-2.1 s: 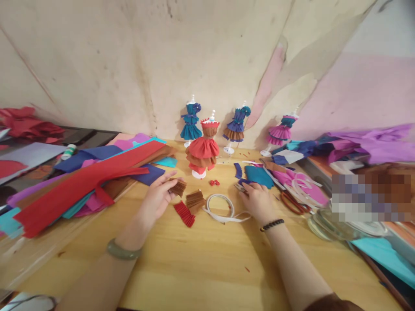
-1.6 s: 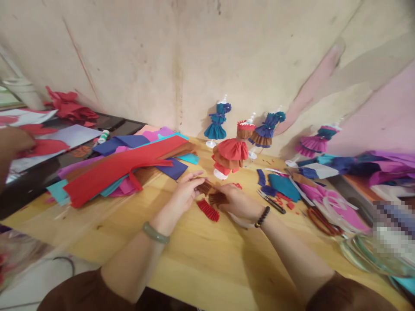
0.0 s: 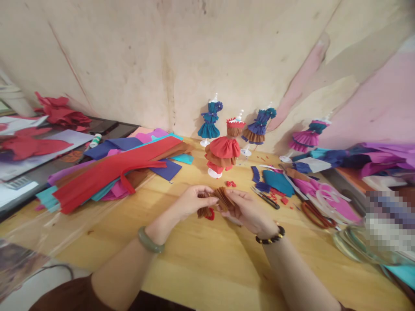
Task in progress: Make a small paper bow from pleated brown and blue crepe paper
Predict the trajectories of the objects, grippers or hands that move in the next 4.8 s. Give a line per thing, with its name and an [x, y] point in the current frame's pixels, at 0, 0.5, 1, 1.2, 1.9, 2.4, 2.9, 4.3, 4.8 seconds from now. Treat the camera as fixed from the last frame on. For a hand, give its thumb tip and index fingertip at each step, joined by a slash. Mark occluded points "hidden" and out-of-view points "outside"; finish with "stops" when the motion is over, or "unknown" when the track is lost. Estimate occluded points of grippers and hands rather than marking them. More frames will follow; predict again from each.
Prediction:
brown pleated crepe paper piece: [225, 200] [225, 208] [220, 195] [219, 194] [217, 190] [213, 190] [218, 190] [233, 181] [234, 168]
left hand: [221, 200]/[216, 199] [221, 204]/[217, 200] [215, 195]/[210, 193] [216, 196]/[209, 192] [216, 195]/[210, 187] [216, 196]/[211, 193] [215, 194]/[210, 181] [212, 187]/[208, 184] [211, 186]/[207, 185]
right hand: [224, 192]/[220, 196] [219, 200]/[216, 201] [223, 194]/[223, 186] [223, 194]/[222, 193] [223, 195]/[224, 190] [220, 197]/[218, 191] [223, 194]/[221, 193] [231, 183]/[228, 176] [237, 167]/[236, 165]

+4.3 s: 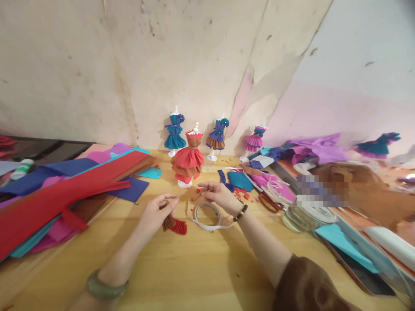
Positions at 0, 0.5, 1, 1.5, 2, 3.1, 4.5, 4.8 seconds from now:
brown pleated crepe paper piece: [202, 190] [203, 177] [204, 181] stops
brown pleated crepe paper piece: [169, 223] [169, 223] [178, 219] [185, 219] [174, 220] [184, 219] [187, 207] [189, 203]
left hand: [180, 201]/[178, 199] [179, 201]/[176, 200] [184, 203]/[179, 201] [183, 204]/[179, 201] [184, 206]/[179, 203] [190, 213]/[184, 207] [180, 201]/[178, 198] [189, 214]/[185, 208]
right hand: [200, 193]/[197, 186] [205, 175]/[205, 173] [180, 218]/[178, 207] [178, 230]/[179, 209] [183, 222]/[178, 220] [186, 219]/[184, 214] [197, 208]/[194, 208] [195, 206]/[193, 205]

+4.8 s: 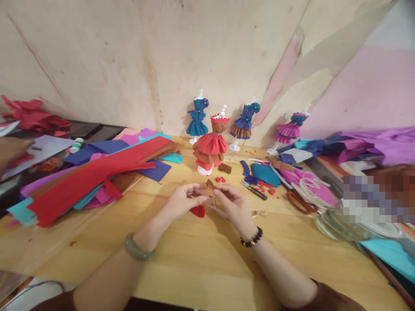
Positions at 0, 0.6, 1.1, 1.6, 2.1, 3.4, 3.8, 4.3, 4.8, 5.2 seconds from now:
brown pleated crepe paper piece: [211, 186] [204, 190] [200, 189] [200, 189] [205, 192] [201, 189] [206, 195] [204, 192] [200, 188] [178, 176]
blue pleated crepe paper piece: [251, 180] [251, 180] [251, 180] [254, 175] [214, 180] [208, 186] [207, 186] [210, 189] [208, 189] [239, 174]
left hand: [209, 197]/[204, 192] [210, 195]/[207, 195] [203, 189]/[200, 190] [202, 190]/[200, 191] [208, 198]/[207, 196] [203, 192]/[204, 190] [210, 201]/[208, 200] [206, 197]/[205, 193] [201, 192]/[201, 189] [179, 175]/[177, 172]
right hand: [215, 191]/[213, 190] [207, 197]/[203, 195] [259, 181]/[251, 171] [260, 179]/[255, 171] [219, 184]/[225, 181] [214, 192]/[211, 187] [214, 191]/[217, 189] [211, 191]/[214, 183] [211, 192]/[215, 184] [238, 176]/[242, 171]

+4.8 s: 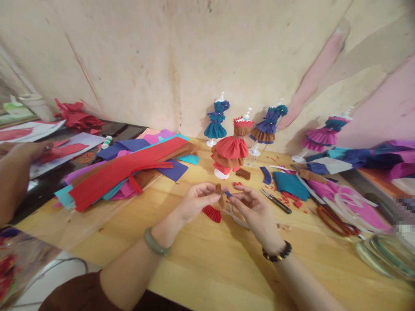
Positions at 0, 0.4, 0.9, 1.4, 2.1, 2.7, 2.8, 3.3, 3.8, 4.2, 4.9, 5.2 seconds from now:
brown pleated crepe paper piece: [219, 192] [197, 177] [198, 177] [200, 177] [213, 188] [217, 191] [218, 192] [221, 195] [222, 197] [221, 196] [227, 202] [226, 199]
blue pleated crepe paper piece: [228, 194] [261, 180] [254, 187] [252, 189] [233, 189] [230, 198] [232, 198] [231, 197] [230, 196] [229, 195] stops
left hand: [220, 196]/[219, 193] [197, 176]/[196, 173] [199, 177]/[196, 176] [201, 177]/[198, 176] [215, 190]/[213, 188] [217, 192]/[216, 190] [219, 194]/[218, 191] [219, 198]/[216, 194] [223, 197]/[221, 197] [221, 196]/[221, 192] [229, 201]/[223, 180] [227, 199]/[222, 180]
right hand: [230, 197]/[233, 189] [260, 182]/[264, 177] [259, 190]/[257, 183] [256, 191]/[253, 185] [235, 194]/[235, 185] [232, 203]/[230, 190] [232, 202]/[231, 194] [230, 203]/[233, 200] [229, 202]/[229, 190] [230, 200]/[230, 189] [233, 196]/[240, 188] [233, 198]/[240, 188]

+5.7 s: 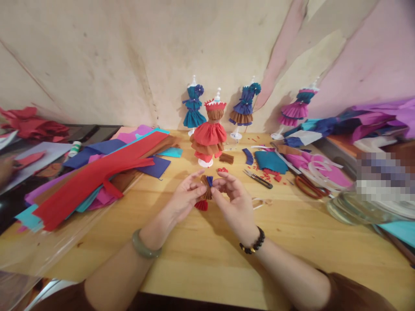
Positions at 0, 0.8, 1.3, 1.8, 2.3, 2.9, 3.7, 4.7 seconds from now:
brown pleated crepe paper piece: [206, 189] [206, 190] [206, 189] [206, 186] [208, 189] [203, 184] [204, 184] [205, 205]
blue pleated crepe paper piece: [210, 181] [209, 182] [209, 182] [210, 183] [211, 182] [207, 185] [207, 189] [208, 210]
left hand: [207, 187]/[204, 171] [208, 189]/[206, 174] [207, 188]/[205, 175] [208, 189]/[203, 189] [210, 188]/[211, 191] [208, 186]/[213, 189] [210, 190]/[209, 194] [209, 213]/[208, 218]
right hand: [212, 189]/[218, 175] [212, 190]/[217, 175] [212, 192]/[214, 176] [213, 192]/[215, 177] [215, 188]/[216, 175] [212, 192]/[209, 177] [214, 189]/[213, 175] [214, 207]/[206, 208]

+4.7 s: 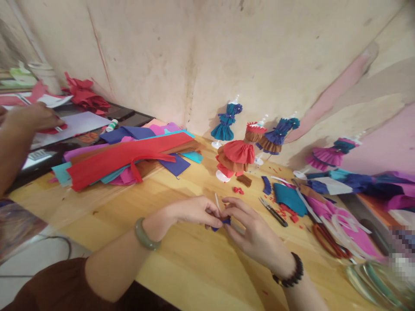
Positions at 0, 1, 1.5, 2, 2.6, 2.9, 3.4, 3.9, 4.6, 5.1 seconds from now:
brown pleated crepe paper piece: [220, 217] [226, 206] [226, 206] [224, 202] [226, 208] [226, 198] stops
blue pleated crepe paper piece: [222, 223] [227, 211] [227, 210] [225, 207] [226, 214] [226, 204] stops
left hand: [223, 226]/[220, 231] [224, 212]/[233, 207] [223, 214]/[237, 197] [221, 210]/[230, 189] [229, 215]/[222, 213] [227, 208]/[220, 202] [227, 204]/[219, 199] [229, 205]/[220, 200] [227, 205]/[219, 200] [227, 209]/[219, 202]
right hand: [228, 222]/[220, 220] [231, 216]/[228, 212] [229, 214]/[229, 213] [229, 210]/[224, 206] [227, 213]/[224, 204] [231, 207]/[231, 188] [231, 203]/[232, 189] [229, 204]/[231, 189] stops

